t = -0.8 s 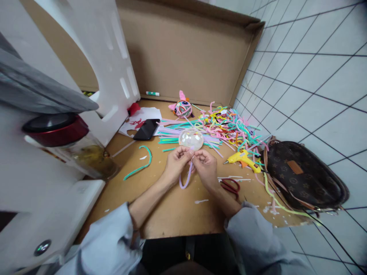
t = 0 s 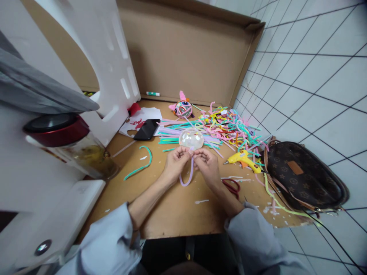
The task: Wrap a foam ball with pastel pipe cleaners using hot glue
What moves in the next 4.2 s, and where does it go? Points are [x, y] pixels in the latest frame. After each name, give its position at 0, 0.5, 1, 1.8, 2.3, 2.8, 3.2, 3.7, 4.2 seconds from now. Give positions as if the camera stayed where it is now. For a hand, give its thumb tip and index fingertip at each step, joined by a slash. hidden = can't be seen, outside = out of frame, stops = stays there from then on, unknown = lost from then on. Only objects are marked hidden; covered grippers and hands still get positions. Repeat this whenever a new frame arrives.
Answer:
right hand: [192, 156]/[194, 156] [195, 152]/[195, 153] [195, 152]/[195, 153] [196, 151]/[195, 153] [196, 152]/[196, 152] [196, 153]/[196, 152] [196, 154]/[195, 152] [197, 154]/[195, 145] [194, 152]/[196, 153]

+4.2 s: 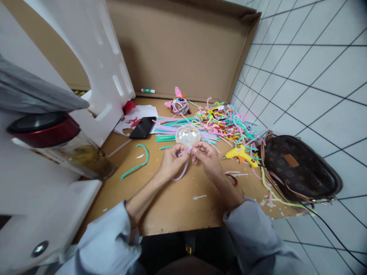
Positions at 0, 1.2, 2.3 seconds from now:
lavender pipe cleaner loop: [184, 167] [186, 163] [192, 168]
left hand: [192, 152]/[187, 155] [190, 146]/[190, 152] [188, 144]/[184, 151]
right hand: [191, 148]/[193, 150] [198, 144]/[201, 147] [205, 143]/[206, 147]

